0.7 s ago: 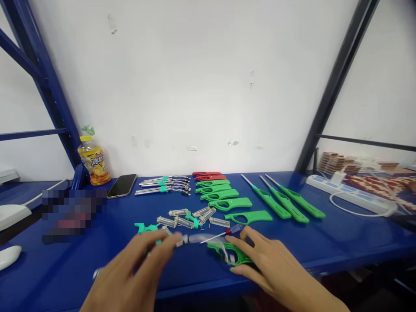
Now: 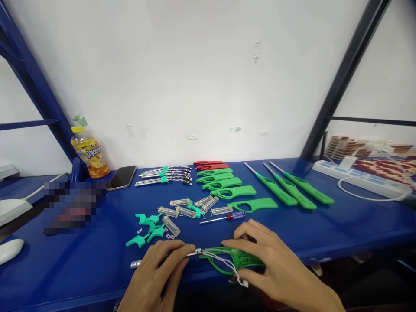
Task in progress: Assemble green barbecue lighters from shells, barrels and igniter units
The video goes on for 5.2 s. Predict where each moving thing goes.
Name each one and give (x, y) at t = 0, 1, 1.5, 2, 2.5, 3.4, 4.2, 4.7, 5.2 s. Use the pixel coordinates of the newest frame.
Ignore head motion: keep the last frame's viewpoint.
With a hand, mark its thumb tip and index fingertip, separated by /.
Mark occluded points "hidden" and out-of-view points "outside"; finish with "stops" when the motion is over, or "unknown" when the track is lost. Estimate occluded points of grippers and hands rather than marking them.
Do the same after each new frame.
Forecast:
teal plastic trigger: (155, 232) (155, 232) (155, 232) (155, 232) (155, 232) (155, 232) hidden hidden (191, 239)
left hand: (183, 262)/(194, 248) (186, 261)/(197, 245) (187, 262)/(200, 245) (186, 262)/(200, 246) (187, 260)/(199, 246) (186, 260)/(200, 242) (160, 209)/(166, 209) (149, 231)/(146, 239) (175, 234)/(181, 243)
right hand: (239, 269)/(220, 246) (230, 285)/(221, 247) (228, 283)/(219, 247) (236, 247)/(235, 254) (234, 241)/(237, 252) (237, 260)/(243, 257) (240, 256)/(243, 260) (242, 255)/(242, 259) (242, 252)/(241, 257)

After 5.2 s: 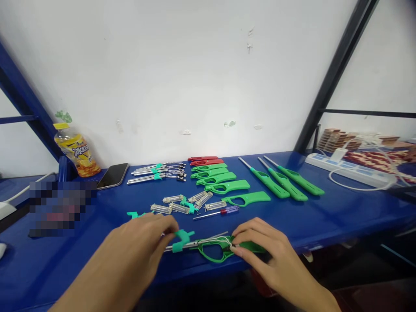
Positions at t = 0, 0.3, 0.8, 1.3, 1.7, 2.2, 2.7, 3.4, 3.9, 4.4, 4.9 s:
metal barrel with teal collar and igniter wires: (180, 247) (137, 254) (145, 252) (145, 252) (146, 250) (147, 249) (149, 248) (153, 248) (158, 247) (159, 247) (158, 251)
teal plastic trigger: (184, 236) (214, 247) (218, 248) (218, 248) (219, 247) (219, 246) (220, 246) stops
left hand: (166, 231)/(173, 240) (196, 241)/(203, 250) (201, 242)/(206, 251) (199, 242)/(207, 251) (193, 241)/(209, 246) (193, 239)/(209, 245) (192, 243)/(210, 250) (209, 249)/(215, 252) (201, 256)/(216, 253) (205, 252)/(213, 254) (208, 252)/(213, 251)

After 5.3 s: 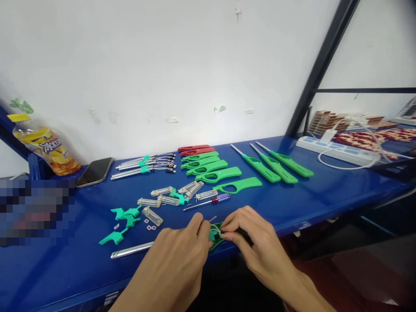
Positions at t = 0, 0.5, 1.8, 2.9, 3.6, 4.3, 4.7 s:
metal barrel with teal collar and igniter wires: (142, 248) (142, 248) (146, 241) (147, 241) (147, 241) (143, 242) (123, 246)
left hand: (198, 241)/(204, 238) (197, 241)/(204, 238) (184, 250)/(204, 237) (191, 245)/(204, 236) (188, 250)/(204, 235) (177, 251)/(203, 235) (175, 231)/(197, 223)
right hand: (225, 229)/(227, 238) (225, 230)/(227, 240) (224, 229)/(227, 239) (225, 229)/(226, 238) (225, 234)/(222, 240) (227, 231)/(218, 224) (220, 239)/(207, 219)

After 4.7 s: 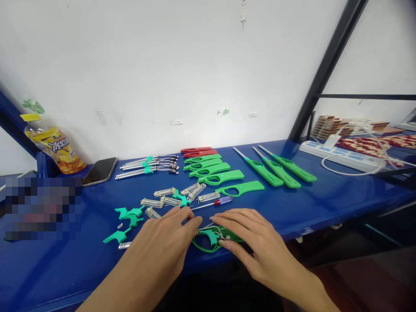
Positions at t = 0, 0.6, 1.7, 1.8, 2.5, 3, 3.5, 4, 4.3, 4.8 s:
metal barrel with teal collar and igniter wires: (127, 245) (132, 247) (169, 241) stops
clear lighter fuel tank: (209, 197) (209, 197) (207, 198) (207, 198) (205, 197) (195, 187) (188, 188) (181, 195) (180, 199) (182, 199)
left hand: (178, 232)/(199, 224) (186, 229)/(197, 238) (153, 208)/(159, 212) (151, 211)/(155, 219) (151, 223)/(155, 231) (161, 198)/(175, 193) (164, 190)/(168, 186) (159, 188)/(165, 189) (155, 189)/(160, 194) (156, 192)/(167, 192)
right hand: (223, 241)/(210, 221) (225, 237)/(212, 230) (210, 192)/(205, 192) (210, 190)/(206, 192) (210, 192)/(212, 197) (197, 189)/(192, 183) (187, 195)/(183, 191) (178, 208)/(171, 198) (173, 216)/(175, 210) (178, 209)/(178, 206)

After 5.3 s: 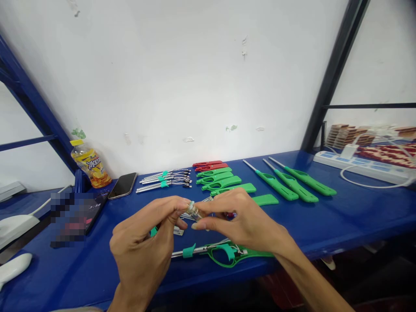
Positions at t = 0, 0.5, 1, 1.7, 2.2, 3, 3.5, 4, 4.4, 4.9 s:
metal barrel with teal collar and igniter wires: (189, 251) (189, 251) (189, 251) (189, 251) (189, 251) (189, 251) (189, 251) (152, 259) stops
clear lighter fuel tank: (197, 213) (201, 205) (200, 207) (200, 207) (195, 211) (193, 213) (217, 189) (242, 203) (232, 220) (233, 223)
small white plastic clip: (190, 206) (192, 201) (192, 200) (191, 202) (187, 203) (186, 205) (211, 182) (233, 196) (224, 217) (224, 219)
left hand: (178, 204)/(189, 208) (183, 206)/(191, 205) (183, 209)/(192, 203) (179, 201)/(187, 205) (173, 203)/(182, 207) (175, 205)/(181, 208) (197, 206)/(205, 195) (215, 239)/(225, 240) (211, 242)/(217, 251) (209, 242)/(215, 252)
right hand: (193, 225)/(192, 228) (197, 215)/(191, 207) (199, 217)/(193, 211) (199, 217)/(192, 208) (191, 222)/(190, 222) (191, 228)/(188, 230) (215, 197)/(208, 188) (237, 211)/(246, 213) (236, 238)/(238, 233) (237, 236)/(238, 234)

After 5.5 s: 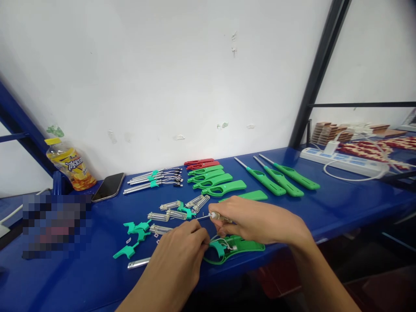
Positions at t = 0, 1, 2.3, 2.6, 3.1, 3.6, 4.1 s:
metal barrel with teal collar and igniter wires: (141, 262) (141, 262) (148, 259) (148, 259) (143, 259) (146, 258) (150, 257)
clear lighter fuel tank: (222, 218) (221, 218) (221, 215) (224, 207) (224, 214) (234, 210) (233, 216)
small white plastic clip: (213, 215) (211, 215) (212, 212) (217, 204) (216, 212) (225, 213) (223, 219)
left hand: (199, 241)/(204, 251) (199, 240)/(206, 250) (210, 236)/(215, 230) (208, 230)/(216, 221) (204, 224)/(211, 226) (210, 224)/(216, 227) (213, 225)/(220, 227)
right hand: (223, 229)/(226, 231) (220, 229)/(224, 231) (218, 228)/(224, 228) (217, 223)/(227, 220) (219, 234)/(231, 227) (227, 215)/(232, 221) (226, 224)/(227, 226)

